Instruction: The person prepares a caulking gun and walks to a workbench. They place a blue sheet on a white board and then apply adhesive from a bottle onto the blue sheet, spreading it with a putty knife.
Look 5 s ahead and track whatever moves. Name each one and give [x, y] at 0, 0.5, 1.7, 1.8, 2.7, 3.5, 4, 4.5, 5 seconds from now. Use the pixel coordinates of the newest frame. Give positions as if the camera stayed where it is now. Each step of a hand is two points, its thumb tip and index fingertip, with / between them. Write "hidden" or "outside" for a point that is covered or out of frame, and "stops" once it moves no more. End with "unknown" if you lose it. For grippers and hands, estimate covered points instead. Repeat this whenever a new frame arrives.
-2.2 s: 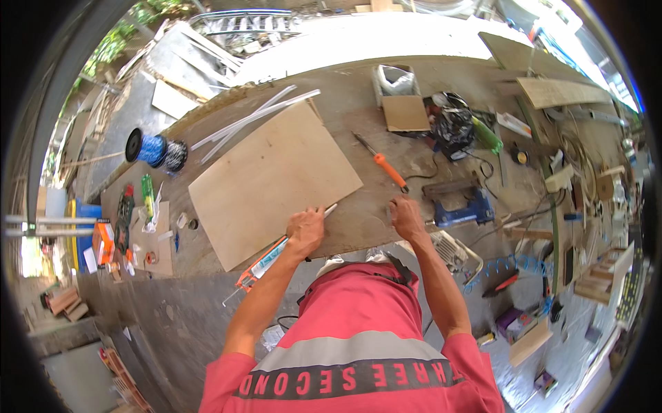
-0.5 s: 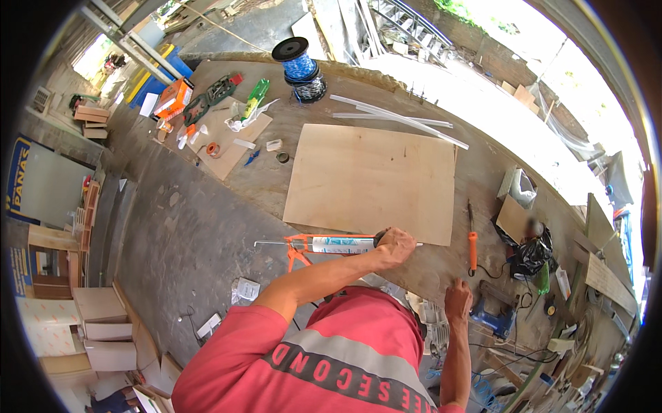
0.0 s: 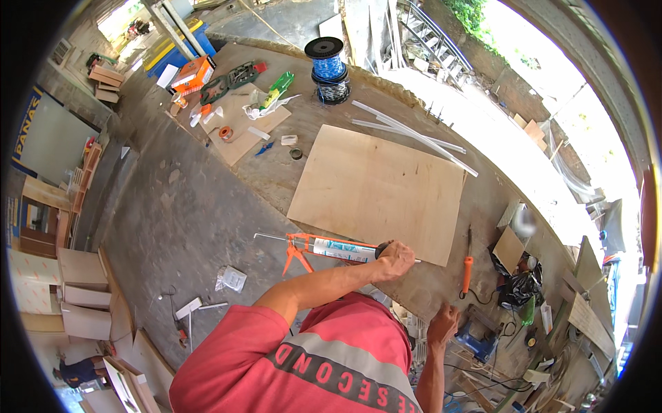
orange caulking gun with white cartridge: [338, 250] [339, 250] [331, 253] [330, 250] [349, 254] [350, 258] stops
black and yellow tape measure with strap: [382, 249] [383, 249] [371, 252] [368, 248] hidden hidden hidden hidden hidden
small thin cutter blade: hidden hidden [444, 306] [444, 306] [406, 256] [405, 257] [405, 257] [410, 258] [411, 264]
left hand: [398, 262]/[398, 260] [398, 265]/[397, 262] [395, 265]/[393, 265] [394, 264]/[393, 264] [400, 251]/[410, 239] [403, 257]/[419, 240] [405, 258]/[418, 240] [398, 260]/[421, 250] [403, 263]/[428, 252]
right hand: [443, 310]/[444, 306] [441, 310]/[442, 306] [445, 311]/[446, 313] [448, 311]/[448, 313] [422, 258]/[420, 254] [420, 254]/[418, 249] [420, 253]/[417, 249] [421, 258]/[417, 256] [424, 260]/[423, 258]

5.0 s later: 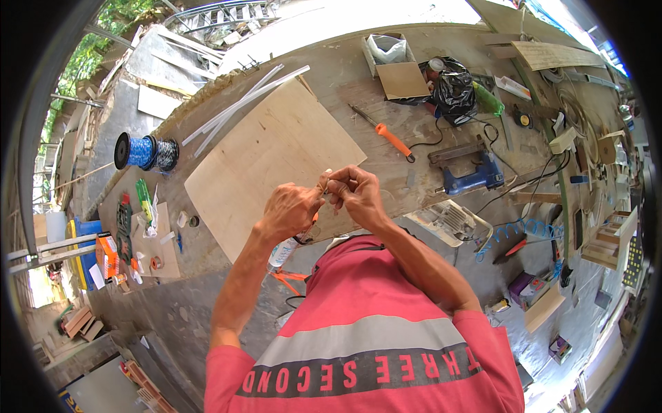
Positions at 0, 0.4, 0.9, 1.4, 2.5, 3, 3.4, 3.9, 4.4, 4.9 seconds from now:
orange caulking gun with white cartridge: [283, 250] [290, 249] [288, 251] [282, 248] [285, 250] [276, 259] [277, 264] [287, 284] [320, 356] [378, 408]
black and yellow tape measure with strap: hidden hidden hidden hidden hidden hidden hidden [262, 306] [314, 412] outside
small thin cutter blade: [326, 196] [329, 192] [332, 187] [336, 182] hidden hidden hidden hidden hidden hidden
left hand: [322, 202]/[328, 172] [329, 203]/[336, 173] [328, 204]/[336, 178] [322, 201]/[325, 177] [327, 205]/[334, 178] [322, 228]/[332, 204] [306, 234]/[314, 216] [273, 287]/[270, 282] [307, 401]/[306, 399] outside
right hand: [332, 181]/[330, 181] [344, 181]/[346, 177] [341, 183]/[346, 182] [348, 169]/[347, 164] [340, 187]/[345, 184] [369, 205]/[369, 199] [365, 180]/[367, 184] [372, 196]/[374, 200] [342, 294]/[347, 292] [355, 367]/[365, 362]

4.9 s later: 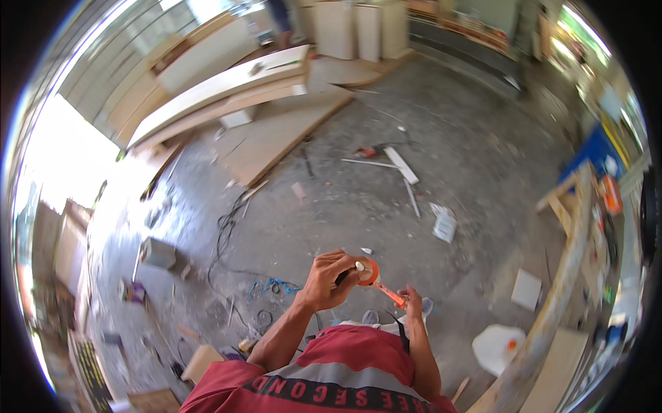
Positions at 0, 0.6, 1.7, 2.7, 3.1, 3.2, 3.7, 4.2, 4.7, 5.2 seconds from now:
orange caulking gun with white cartridge: [374, 279] [253, 214] [152, 166] [109, 172] [114, 159] [115, 155] [115, 137] [121, 135] [126, 127] [128, 122]
black and yellow tape measure with strap: [342, 277] [208, 207] [142, 170] [108, 178] [114, 170] [115, 168] [105, 166] [101, 163] [104, 145] [111, 136]
left hand: [366, 277]/[364, 270] [216, 196]/[214, 193] [139, 165]/[135, 172] [102, 180]/[104, 182] [111, 167]/[113, 170] [112, 166]/[115, 167] [103, 168]/[104, 167] [100, 163]/[100, 162] [105, 143]/[106, 143] [112, 133]/[113, 133]
right hand: [410, 286]/[399, 294] [279, 228]/[285, 231] [173, 159]/[177, 150] [119, 156]/[118, 161] [118, 147]/[120, 152] [119, 146]/[121, 151] [116, 135]/[117, 138] [121, 132]/[122, 136] [124, 128]/[127, 131] [122, 126]/[126, 128]

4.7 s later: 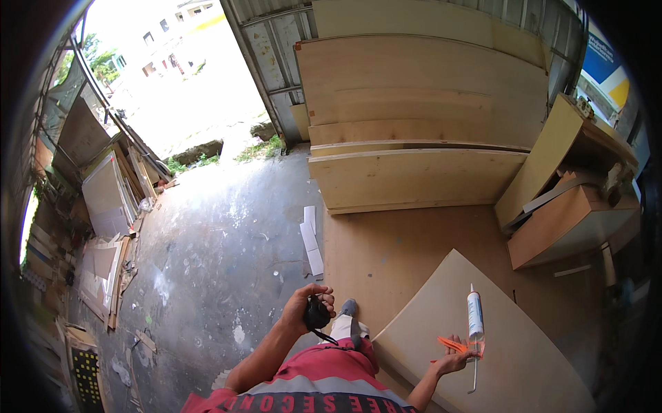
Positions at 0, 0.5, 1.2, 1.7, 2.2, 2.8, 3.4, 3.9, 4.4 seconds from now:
orange caulking gun with white cartridge: [476, 320] [494, 271] [490, 334] [537, 335] [588, 324] [629, 288] hidden [631, 202] [610, 194]
black and yellow tape measure with strap: [317, 313] [361, 198] [502, 144] [550, 207] [596, 264] [629, 274] [635, 244] [622, 209] [607, 205]
left hand: [321, 286]/[328, 289] [364, 188]/[368, 193] [507, 146]/[508, 151] [552, 211]/[551, 214] [599, 270]/[595, 274] [633, 276]/[629, 280] [633, 235]/[631, 237] [619, 194]/[616, 197] [603, 192]/[602, 197]
right hand: [479, 350]/[465, 340] [479, 316]/[469, 311] [455, 335]/[466, 332] [505, 342]/[513, 342] [569, 343]/[571, 334] [621, 322]/[619, 311] [640, 264]/[636, 261] [628, 213]/[627, 212] [621, 203]/[620, 203]

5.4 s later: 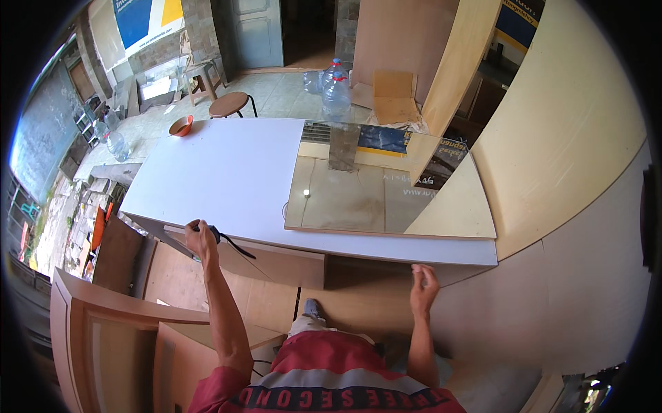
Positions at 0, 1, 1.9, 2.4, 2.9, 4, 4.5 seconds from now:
black and yellow tape measure with strap: [211, 234] [209, 199] stops
rectangular mirror with blue backing: [385, 183] [385, 183] [394, 178] [389, 187] [365, 182] [373, 180] [380, 180]
left hand: [200, 223]/[199, 223] [272, 212]/[260, 212] [289, 218]/[272, 218] [292, 217]/[277, 212] [288, 233]/[277, 224] [295, 208]/[289, 206] [293, 212]/[287, 214]
right hand: [417, 268]/[415, 267] [330, 161]/[347, 148] [445, 153]/[462, 155] [260, 162]/[258, 155] [452, 186]/[463, 180] [489, 224]/[497, 231] [488, 225]/[497, 231]

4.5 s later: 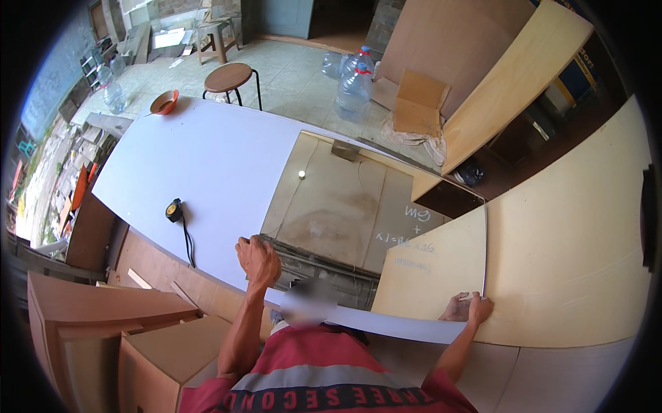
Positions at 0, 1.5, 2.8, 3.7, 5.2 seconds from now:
rectangular mirror with blue backing: [374, 229] [397, 262] [417, 166] [380, 240] [369, 237]
left hand: [265, 245]/[259, 243] [172, 229]/[184, 232] [249, 122]/[254, 132] [251, 202]/[245, 213] [278, 267]/[263, 251]
right hand: [475, 293]/[483, 299] [536, 312]/[529, 316] [516, 223]/[510, 242] [474, 264]/[470, 274] [349, 190]/[366, 174]

